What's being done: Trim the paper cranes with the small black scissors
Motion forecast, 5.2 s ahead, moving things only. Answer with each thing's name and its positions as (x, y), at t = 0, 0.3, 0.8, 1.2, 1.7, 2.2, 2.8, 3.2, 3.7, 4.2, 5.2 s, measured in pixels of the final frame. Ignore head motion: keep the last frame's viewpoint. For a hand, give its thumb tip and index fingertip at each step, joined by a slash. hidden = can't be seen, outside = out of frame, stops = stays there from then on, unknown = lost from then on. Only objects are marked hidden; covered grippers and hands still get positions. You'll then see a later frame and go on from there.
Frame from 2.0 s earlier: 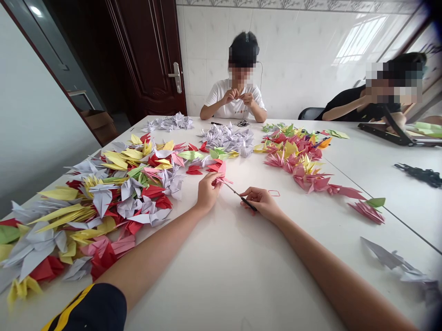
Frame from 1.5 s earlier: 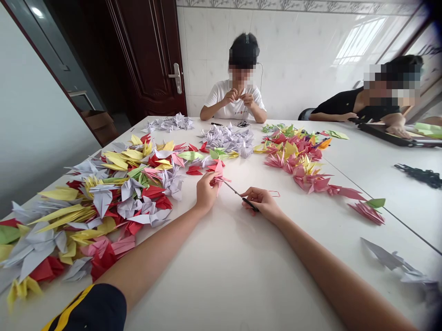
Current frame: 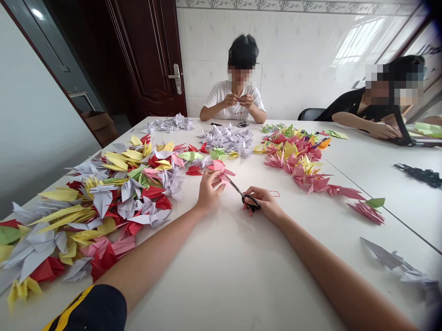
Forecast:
pink paper crane: (221, 171) (222, 170) (223, 171) (222, 171) (222, 172) (220, 172) (217, 176) (215, 174) (211, 171) (216, 171) (215, 170)
left hand: (225, 184)/(224, 172) (225, 186)/(225, 173) (227, 187)/(221, 176) (227, 188)/(221, 176) (226, 187)/(226, 171) (225, 185)/(224, 172) (219, 180)/(219, 173) (215, 180)/(217, 170) (210, 180)/(214, 167) (212, 183)/(219, 169) (210, 185)/(220, 171)

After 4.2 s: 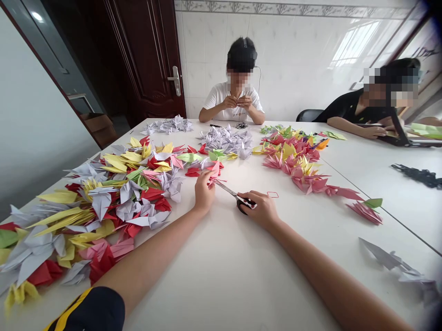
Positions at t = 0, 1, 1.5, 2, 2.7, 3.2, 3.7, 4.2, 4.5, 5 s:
pink paper crane: (215, 172) (214, 172) (214, 172) (214, 173) (212, 174) (210, 178) stops
left hand: (211, 184)/(218, 170) (209, 186)/(219, 172) (211, 184)/(218, 171) (219, 178)/(216, 178) (214, 178)/(212, 173) (212, 177)/(208, 177) (212, 177)/(203, 169) (210, 178)/(208, 171) stops

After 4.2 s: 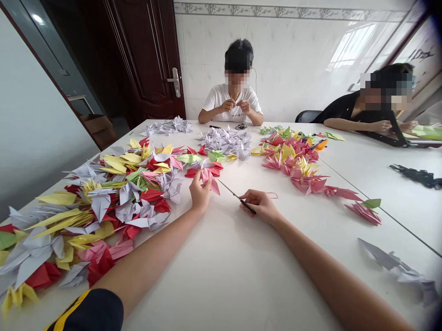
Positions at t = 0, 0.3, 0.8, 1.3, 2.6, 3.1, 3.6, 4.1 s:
left hand: (210, 179)/(208, 173) (209, 180)/(211, 176) (209, 178)/(209, 174) (210, 178)/(209, 175) (217, 183)/(217, 180) (223, 182)/(215, 174) (218, 179)/(210, 175) (216, 177)/(212, 178)

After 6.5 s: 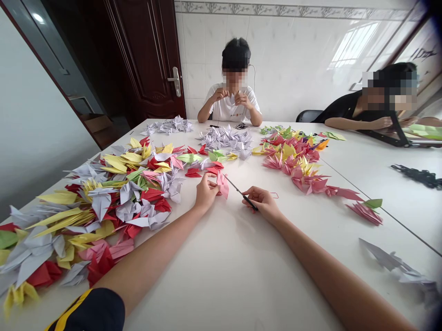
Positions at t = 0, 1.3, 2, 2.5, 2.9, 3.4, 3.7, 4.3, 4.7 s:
small black scissors: (244, 196) (243, 197) (241, 198) (242, 198) (239, 203) (250, 193) (261, 190) (282, 183) (276, 184)
pink paper crane: (222, 184) (234, 191) (234, 191) (234, 190) (234, 190) (234, 191) (252, 182) (284, 164) (273, 166)
left hand: (221, 186)/(216, 178) (223, 187)/(226, 186) (208, 180)/(208, 178) (207, 180)/(208, 178) (212, 184)/(215, 181) stops
right hand: (243, 199)/(243, 197) (241, 200)/(243, 199) (240, 201)/(241, 200) (241, 201)/(242, 199) (240, 208)/(241, 205) (248, 199)/(252, 197) unknown

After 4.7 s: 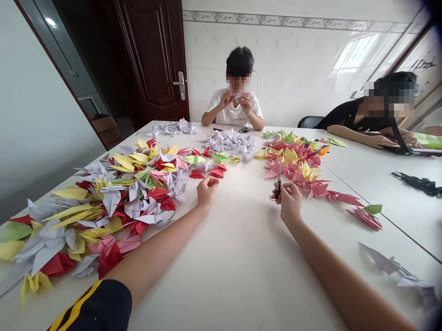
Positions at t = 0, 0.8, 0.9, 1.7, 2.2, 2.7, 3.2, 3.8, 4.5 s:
small black scissors: (279, 187) (254, 190) (253, 192) (258, 193) (251, 194) (250, 193) (245, 189) (258, 182) (259, 182)
pink paper crane: hidden hidden hidden hidden hidden (122, 230) (127, 195) (244, 204) (232, 189)
pink paper crane: hidden hidden hidden hidden hidden hidden (102, 205) (229, 225) (232, 202)
left hand: (216, 185)/(219, 183) (175, 178)/(173, 168) (151, 179)/(151, 168) (136, 248)/(134, 237) (141, 242)/(137, 235) (137, 226)/(131, 223) (130, 200)/(127, 195) (242, 207)/(236, 199) (228, 192)/(229, 185)
right hand: (275, 182)/(283, 189) (257, 197)/(262, 193) (257, 199)/(260, 194) (259, 199)/(263, 195) (254, 200)/(255, 196) (253, 198)/(254, 194) (249, 196)/(248, 189) (257, 184)/(256, 182) (253, 185)/(256, 182)

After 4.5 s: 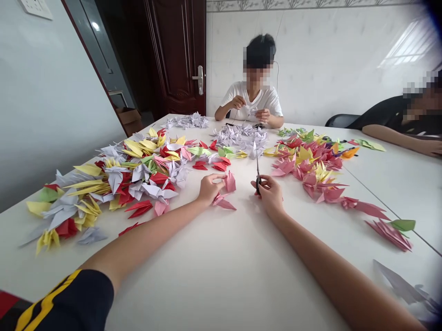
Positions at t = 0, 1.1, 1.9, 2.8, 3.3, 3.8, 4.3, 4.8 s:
small black scissors: (258, 178) (248, 183) (250, 188) (248, 191) (249, 190) (249, 191) (245, 190) (244, 191)
pink paper crane: (229, 182) (224, 173) (221, 175) (221, 175) (222, 173) stops
left hand: (224, 185)/(226, 178) (221, 176)/(224, 172) (221, 182)/(226, 168) (220, 181)/(227, 166) (221, 179)/(227, 166) (224, 176)/(229, 172) stops
right hand: (250, 180)/(256, 178) (244, 188)/(246, 185) (249, 194)/(247, 188) (249, 197)/(246, 191) (249, 196)/(245, 191) (247, 196)/(245, 191) (247, 196)/(243, 191) (245, 196)/(242, 192)

